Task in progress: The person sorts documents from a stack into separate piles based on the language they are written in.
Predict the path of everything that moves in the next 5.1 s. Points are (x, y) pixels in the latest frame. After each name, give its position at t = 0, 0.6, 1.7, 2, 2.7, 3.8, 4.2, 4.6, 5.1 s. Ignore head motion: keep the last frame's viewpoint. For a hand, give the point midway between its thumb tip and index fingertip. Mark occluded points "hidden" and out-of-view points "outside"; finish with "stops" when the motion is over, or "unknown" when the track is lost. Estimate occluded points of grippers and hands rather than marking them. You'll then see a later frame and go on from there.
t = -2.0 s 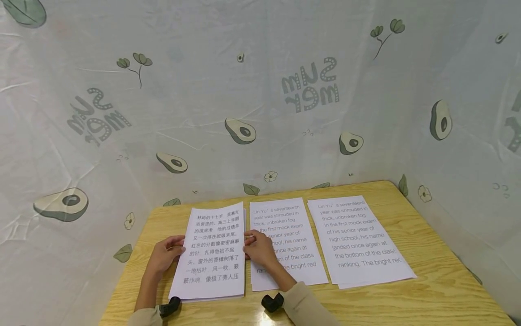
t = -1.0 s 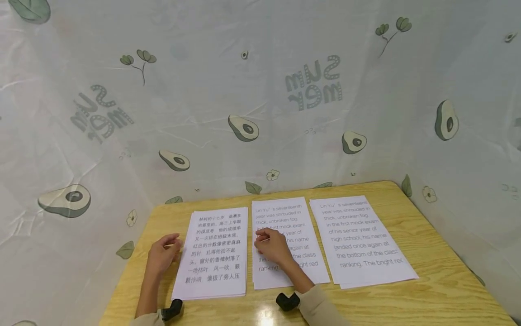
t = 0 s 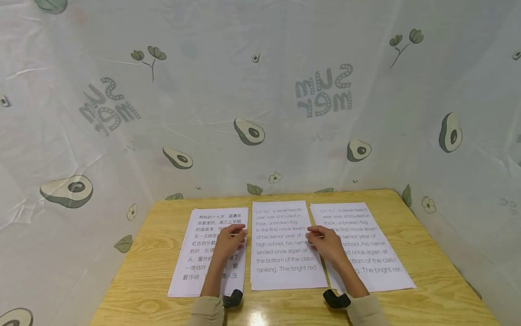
white sheet with English text: (285, 243) (285, 243) (286, 243) (286, 243) (285, 242) (285, 239) (296, 239) (317, 240) (337, 242)
left hand: (251, 229) (257, 230) (259, 234) (259, 233) (260, 233) (258, 230) (268, 230) (287, 230) (306, 231)
right hand: (312, 233) (319, 234) (318, 236) (317, 235) (316, 233) (319, 231) (328, 231) (349, 232) (371, 233)

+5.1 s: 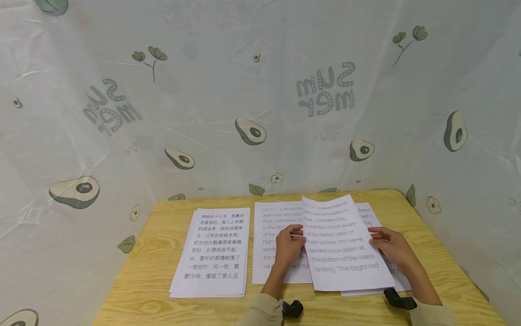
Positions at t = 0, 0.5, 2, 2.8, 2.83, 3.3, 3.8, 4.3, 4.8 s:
white sheet with English text: (340, 243) (350, 241) (357, 248) (372, 245) stops
white sheet with English text: (277, 232) (277, 232) (277, 232) (277, 232) (277, 232) (277, 232) (277, 232) (277, 232) (297, 239)
left hand: (309, 232) (319, 231) (330, 231) (288, 230) (286, 230) (264, 229) (261, 232) stops
right hand: (375, 234) (386, 236) (398, 236) (355, 231) (353, 231) (333, 232) (327, 234) (324, 235) (321, 236)

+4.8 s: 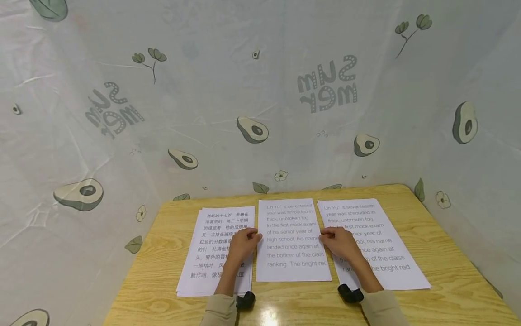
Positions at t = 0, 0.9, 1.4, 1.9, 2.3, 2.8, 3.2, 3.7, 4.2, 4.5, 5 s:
white sheet with English text: (291, 238) (291, 236) (292, 233) (300, 231) (315, 232) (342, 236) (355, 235) (364, 235) (367, 239) stops
left hand: (265, 233) (265, 232) (264, 230) (271, 229) (286, 228) (312, 231) (323, 231) (332, 232) (335, 233) (335, 234) (322, 231)
right hand: (325, 235) (325, 231) (326, 230) (333, 228) (349, 227) (377, 229) (394, 231) (401, 230) (403, 233) (402, 234) (406, 234)

